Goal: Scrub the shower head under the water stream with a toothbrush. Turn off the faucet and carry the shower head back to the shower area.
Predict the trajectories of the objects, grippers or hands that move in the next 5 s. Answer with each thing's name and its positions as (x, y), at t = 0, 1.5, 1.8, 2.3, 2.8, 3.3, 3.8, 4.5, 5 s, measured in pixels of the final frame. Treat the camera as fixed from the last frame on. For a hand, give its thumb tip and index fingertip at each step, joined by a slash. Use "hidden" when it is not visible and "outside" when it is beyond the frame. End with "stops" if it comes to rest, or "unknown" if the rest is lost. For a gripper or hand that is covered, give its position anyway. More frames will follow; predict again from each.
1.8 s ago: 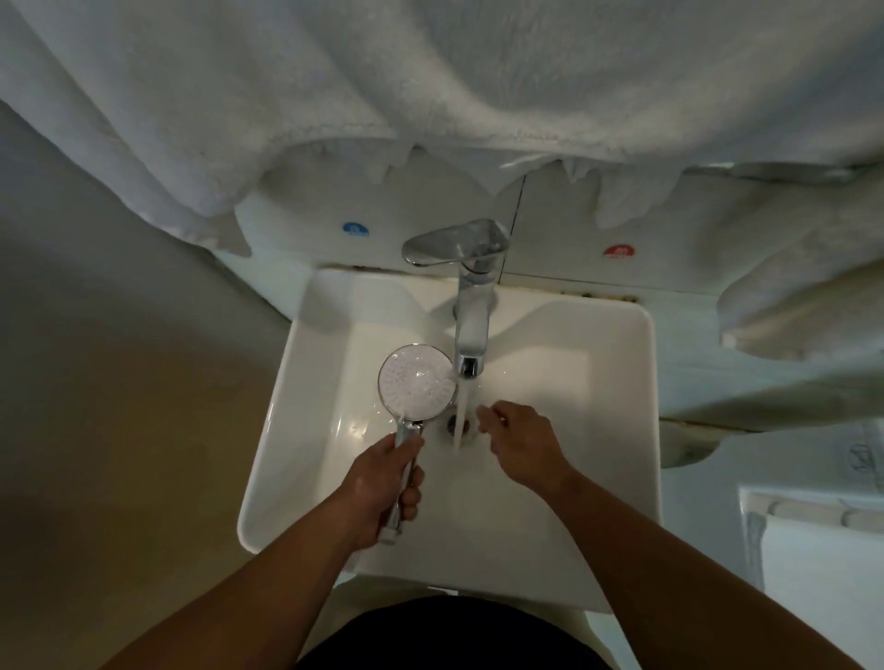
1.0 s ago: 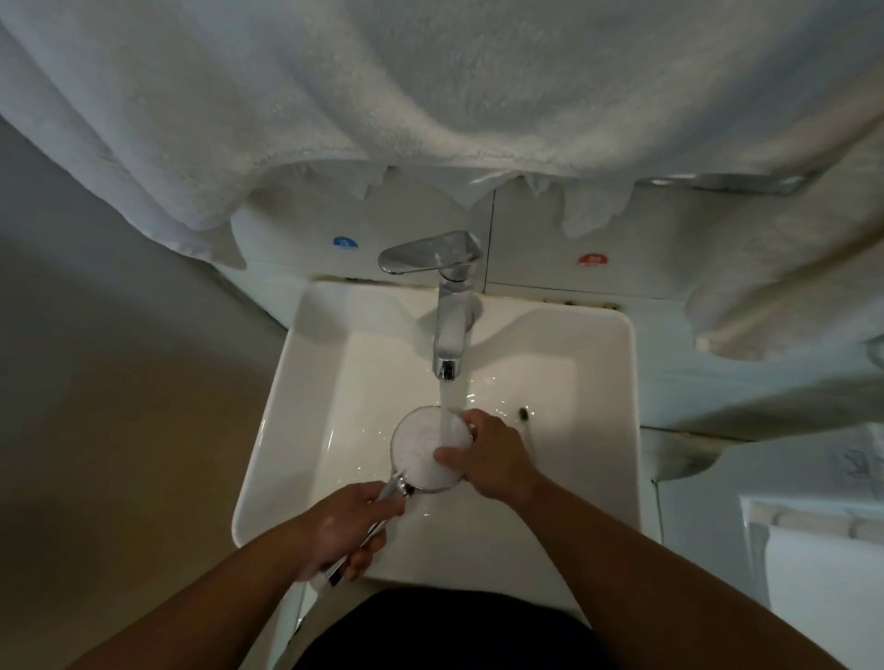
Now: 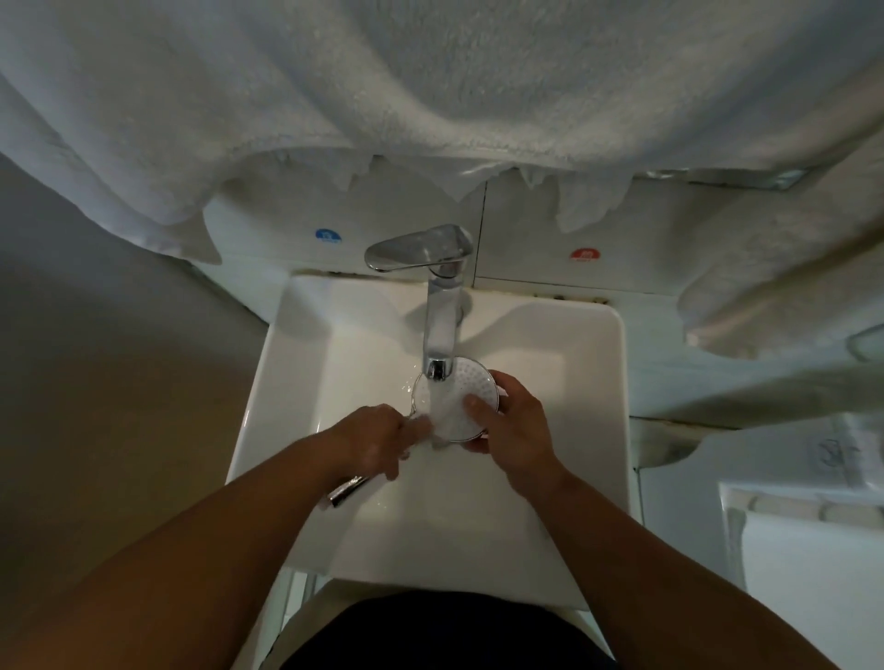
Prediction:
chrome handheld shower head: (432, 424) (403, 451) (394, 457) (423, 452) (465, 427) (517, 470) outside outside outside
left hand: (429, 425)/(402, 457) (389, 478)/(363, 500) (376, 483)/(353, 500) (383, 475)/(377, 457) (415, 447)/(402, 428) (476, 485)/(453, 473) outside outside outside
right hand: (467, 395)/(475, 378) (469, 382)/(473, 392) (386, 342)/(384, 270) (480, 482)/(511, 448) (530, 454)/(548, 435) (584, 484)/(602, 463) outside outside outside

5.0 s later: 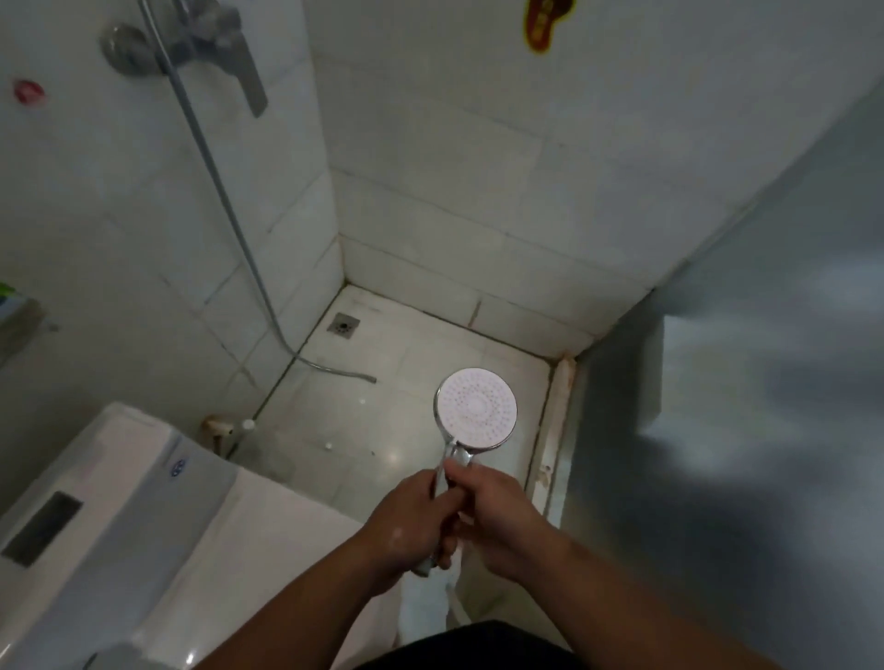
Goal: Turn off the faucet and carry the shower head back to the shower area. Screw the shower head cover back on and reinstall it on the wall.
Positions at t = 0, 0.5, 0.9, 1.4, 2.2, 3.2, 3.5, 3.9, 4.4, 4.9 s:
chrome handheld shower head: (464, 438) (490, 275) (468, 268) (413, 318) (399, 305) (379, 114) (367, 81) (374, 69) (380, 57) (392, 49)
flexible metal shower hose: (232, 221) (232, 221) (232, 221) (285, 345) (279, 335) (230, 170) (210, 150) (223, 161) (224, 155) (238, 169)
left hand: (469, 478)/(471, 506) (411, 333)/(419, 345) (377, 321)/(382, 323) (365, 361)/(365, 360) (367, 333)/(366, 337) (361, 150)/(378, 165) (341, 120)/(357, 137) (347, 103)/(362, 122) (351, 104)/(371, 119) (360, 99)/(377, 116)
right hand: (444, 466)/(435, 489) (487, 288)/(485, 301) (469, 272)/(465, 286) (414, 323)/(417, 329) (400, 312)/(401, 317) (367, 130)/(370, 134) (349, 93)/(353, 99) (355, 81)/(358, 87) (362, 70)/(365, 76) (373, 63)/(374, 69)

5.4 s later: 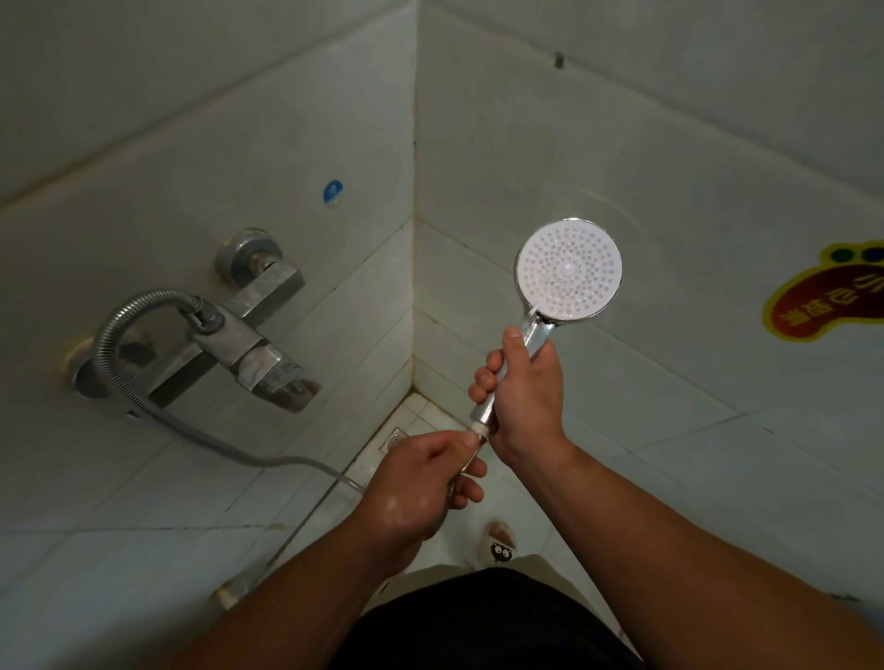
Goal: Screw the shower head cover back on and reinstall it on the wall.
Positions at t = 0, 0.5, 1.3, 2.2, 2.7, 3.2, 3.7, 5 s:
chrome handheld shower head: (544, 314) (544, 321) (553, 317) (552, 304) (552, 301) (557, 296) (561, 298) (548, 314)
flexible metal shower hose: (253, 461) (260, 462) (258, 452) (249, 469) (272, 453) (271, 469) (260, 466) (270, 465)
left hand: (469, 438)/(487, 449) (468, 446)/(490, 462) (479, 438)/(490, 450) (460, 428)/(467, 416) (472, 419)/(495, 435) (482, 416)/(498, 444) (493, 406)/(496, 427) (500, 441)/(478, 441)
right hand: (508, 330)/(505, 338) (508, 335)/(505, 343) (516, 330)/(511, 339) (516, 319)/(513, 327) (519, 313)/(513, 324) (522, 310)/(519, 320) (525, 309)/(521, 319) (515, 328)/(512, 340)

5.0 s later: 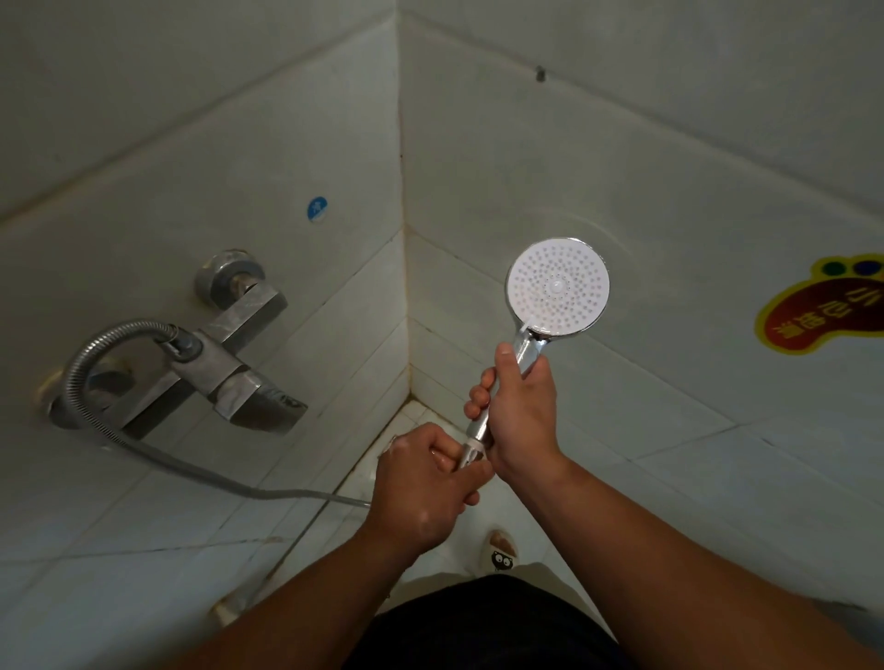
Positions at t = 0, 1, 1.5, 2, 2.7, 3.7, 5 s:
chrome handheld shower head: (536, 330) (548, 321) (551, 318) (553, 319) (546, 318) (535, 325) (518, 353)
flexible metal shower hose: (251, 493) (240, 516) (251, 507) (233, 516) (249, 480) (233, 516) (265, 512)
left hand: (489, 462)/(466, 462) (479, 440)/(494, 465) (490, 446)/(483, 462) (478, 454)/(485, 462) (487, 460)/(466, 461) (497, 496)/(498, 498) (489, 510)/(492, 523)
right hand: (503, 345)/(500, 356) (513, 333)/(510, 342) (515, 333)/(510, 343) (516, 332)/(512, 341) (513, 332)/(509, 341) (496, 343)/(497, 354) (482, 375)/(491, 384)

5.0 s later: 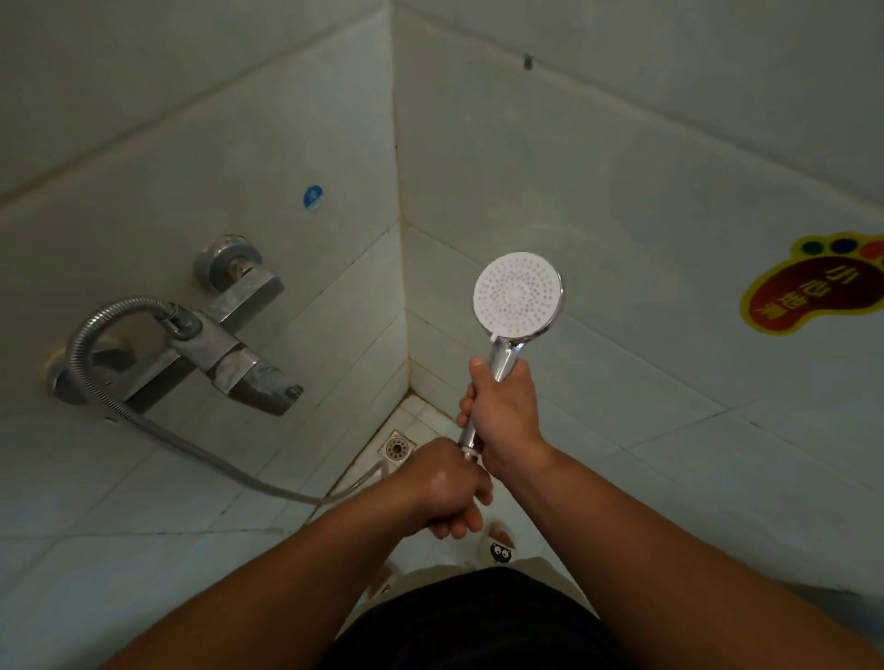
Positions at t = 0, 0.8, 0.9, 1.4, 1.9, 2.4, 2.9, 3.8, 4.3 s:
chrome handheld shower head: (510, 337) (511, 385) (512, 385) (501, 404) (570, 388) (523, 376) (511, 361) (524, 363) (513, 362)
flexible metal shower hose: (262, 488) (215, 518) (218, 498) (217, 462) (185, 489) (229, 470) (219, 502) (229, 495) (217, 518)
left hand: (481, 488)/(483, 500) (457, 435)/(450, 422) (449, 429)/(445, 415) (446, 422)/(450, 406) (453, 418)/(444, 407) (469, 413)/(459, 450) (484, 420)/(475, 451) (483, 421)/(470, 457) (486, 431)/(473, 458)
right hand: (475, 358)/(483, 367) (493, 376)/(499, 416) (509, 400)/(515, 383) (463, 448)/(474, 428) (463, 438)/(482, 424) (495, 401)/(501, 417) (488, 378)/(469, 388) (486, 376)/(479, 378) (482, 384)/(469, 384)

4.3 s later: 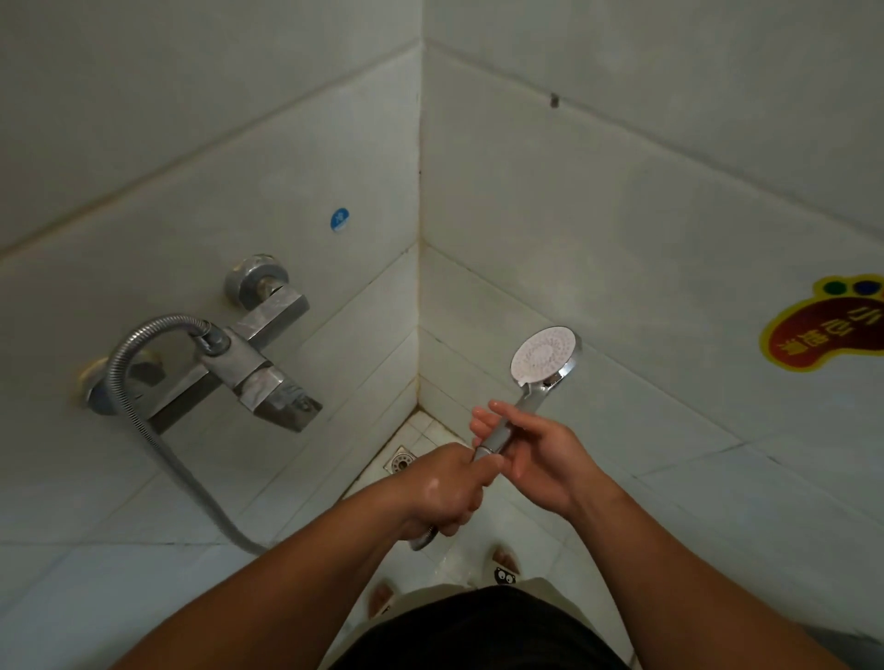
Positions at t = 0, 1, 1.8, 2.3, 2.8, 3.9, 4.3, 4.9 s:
chrome handheld shower head: (530, 388) (548, 388) (545, 378) (549, 396) (569, 385) (607, 385) stops
flexible metal shower hose: (235, 535) (245, 533) (265, 536) (270, 508) (301, 525) (316, 545) (331, 519) (330, 522)
left hand: (501, 456)/(488, 483) (513, 478)/(504, 487) (501, 484)/(478, 489) (479, 482)/(462, 484) (481, 472)/(458, 458) (288, 405)/(302, 423) (289, 411)/(306, 424) (290, 410)/(311, 419)
right hand: (498, 408)/(484, 407) (520, 362)/(528, 393) (496, 369)/(509, 396) (505, 390)/(505, 411) (531, 397)/(536, 416) (572, 384)/(572, 412) stops

